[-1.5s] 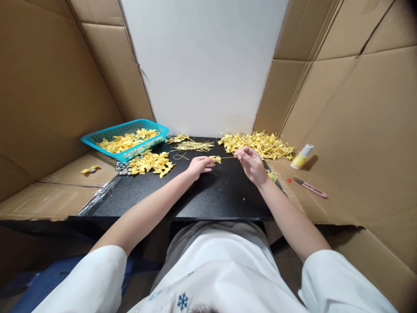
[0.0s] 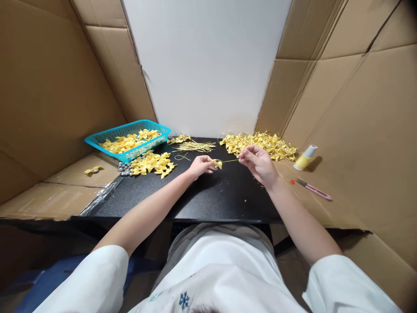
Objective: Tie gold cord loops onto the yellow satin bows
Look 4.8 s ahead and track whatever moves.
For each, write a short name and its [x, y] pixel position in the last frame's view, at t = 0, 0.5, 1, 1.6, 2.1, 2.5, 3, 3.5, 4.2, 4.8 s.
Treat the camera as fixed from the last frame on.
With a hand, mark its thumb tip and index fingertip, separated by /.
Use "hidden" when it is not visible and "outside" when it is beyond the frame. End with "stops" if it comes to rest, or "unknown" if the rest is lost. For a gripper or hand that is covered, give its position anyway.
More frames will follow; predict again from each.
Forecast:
yellow satin bow: [218, 163] [221, 164] [220, 163] [218, 163] [220, 169] [223, 172] [221, 171] [221, 168] [221, 162] [222, 162]
gold cord: [230, 161] [225, 181] [231, 170] [235, 167] [234, 162] [228, 158] [223, 155] [214, 158] [222, 181] [223, 180]
left hand: [219, 164]/[212, 164] [219, 163]/[215, 163] [220, 164]/[218, 163] [217, 164]/[215, 163] [220, 170]/[216, 170] [224, 173]/[218, 171] [220, 170]/[219, 169] unknown
right hand: [243, 151]/[245, 153] [231, 182]/[235, 186] [240, 163]/[246, 167] [251, 164]/[253, 160] [250, 145]/[255, 143] [231, 134]/[234, 133] [223, 134]/[224, 134] [205, 177]/[206, 178] [228, 177]/[231, 177] [223, 164]/[222, 168]

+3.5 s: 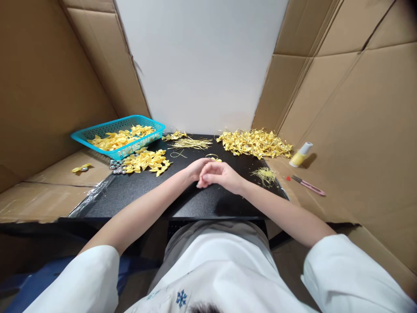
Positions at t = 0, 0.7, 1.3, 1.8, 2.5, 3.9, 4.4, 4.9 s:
yellow satin bow: [218, 165] [218, 160] [219, 160] [219, 160] [219, 165] [210, 166] [228, 174] [226, 172]
gold cord: [212, 156] [219, 179] [221, 178] [220, 178] [226, 165] [220, 173] [227, 181] [220, 178]
right hand: [203, 176]/[204, 176] [225, 175]/[228, 175] [220, 162]/[220, 166] [221, 164]/[219, 173] [229, 154]/[229, 158] [221, 171]/[223, 178] [223, 167]/[222, 175] [227, 164]/[229, 167]

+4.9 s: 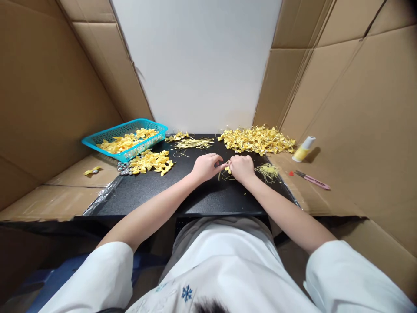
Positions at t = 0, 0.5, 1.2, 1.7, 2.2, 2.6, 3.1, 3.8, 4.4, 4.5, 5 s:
yellow satin bow: [228, 170] [226, 168] [223, 164] [222, 165] [226, 163] [223, 164] stops
left hand: [227, 165]/[223, 164] [222, 160]/[220, 163] [218, 162]/[217, 164] [213, 166]/[214, 164] [219, 160]/[216, 160] [215, 163]/[217, 166] [213, 162]/[212, 165] [220, 156]/[217, 158] [222, 153]/[217, 155] stops
right hand: [229, 161]/[231, 164] [226, 162]/[228, 169] [223, 162]/[222, 162] [225, 161]/[223, 159] [231, 160]/[228, 160] [227, 160]/[226, 159] [227, 161]/[226, 161] [221, 160]/[226, 160] stops

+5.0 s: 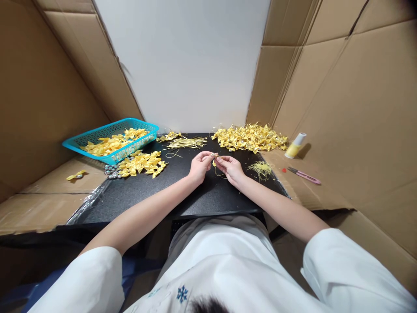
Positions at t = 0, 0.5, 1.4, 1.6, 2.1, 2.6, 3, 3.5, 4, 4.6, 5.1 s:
left hand: [217, 155]/[211, 155] [217, 157]/[216, 159] [219, 157]/[216, 160] [217, 156]/[216, 159] [218, 158]/[217, 160] [213, 165]/[212, 161] [216, 166]/[214, 166] [220, 162]/[214, 161] [218, 161]/[215, 157] [218, 159]/[216, 159] [219, 160]/[214, 154]

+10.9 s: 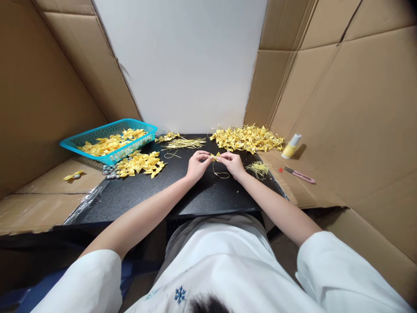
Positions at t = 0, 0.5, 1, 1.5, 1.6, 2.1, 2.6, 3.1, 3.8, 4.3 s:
yellow satin bow: [216, 157] [215, 158] [216, 158] [217, 158] [217, 158] [214, 157] [211, 153] [214, 163] [214, 169] [214, 164]
gold cord: [220, 173] [220, 173] [220, 173] [220, 174] [220, 174] [220, 173] [220, 173] [223, 156] [221, 178] [221, 178]
left hand: [212, 158]/[211, 160] [213, 160]/[211, 157] [217, 160]/[215, 160] [219, 161]/[215, 161] [219, 161]/[215, 160] [215, 159]/[211, 159] [210, 155]/[208, 155] [214, 165]/[212, 164] stops
right hand: [215, 158]/[218, 160] [215, 158]/[218, 159] [216, 158]/[218, 159] [216, 159]/[218, 160] [216, 159]/[218, 160] [214, 160]/[218, 161] [213, 158]/[217, 167] [226, 150]/[227, 158] [216, 167]/[213, 161] [217, 161]/[214, 156]

